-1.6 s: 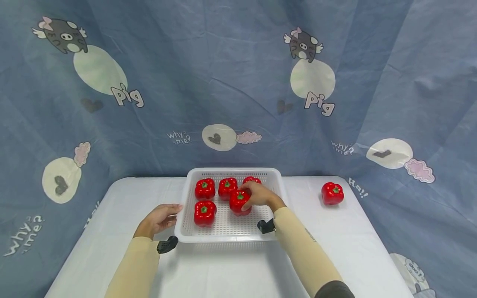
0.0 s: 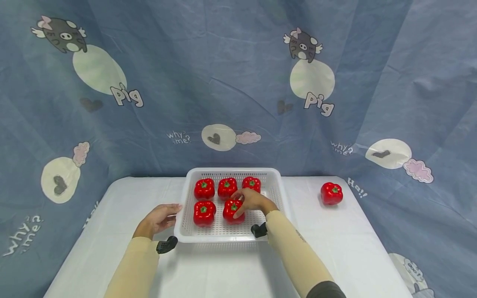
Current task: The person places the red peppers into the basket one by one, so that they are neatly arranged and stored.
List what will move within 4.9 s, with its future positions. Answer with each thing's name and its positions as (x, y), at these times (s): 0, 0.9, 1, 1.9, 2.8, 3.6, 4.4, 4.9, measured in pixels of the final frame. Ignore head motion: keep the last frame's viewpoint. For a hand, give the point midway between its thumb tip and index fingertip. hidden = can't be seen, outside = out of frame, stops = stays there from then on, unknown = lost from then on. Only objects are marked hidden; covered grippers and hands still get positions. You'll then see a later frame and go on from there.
right hand: (225, 207) (241, 201) (244, 200) (277, 189) (314, 183) (321, 187) (323, 192) (320, 192)

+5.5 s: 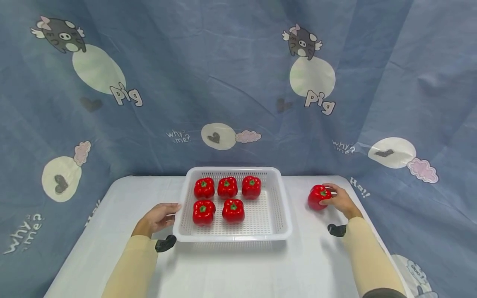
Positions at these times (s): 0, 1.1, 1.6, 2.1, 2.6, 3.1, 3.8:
red bell pepper: (320, 197) (310, 195) (303, 193) (293, 192) (280, 192) (271, 194) (264, 200)
right hand: (313, 192) (304, 189) (297, 189) (286, 188) (274, 187) (265, 190) (257, 195)

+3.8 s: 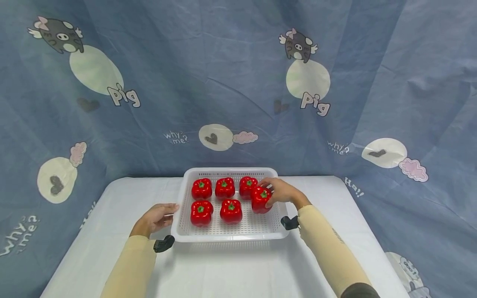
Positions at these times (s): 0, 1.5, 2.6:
right hand: (255, 195) (249, 203) (248, 203)

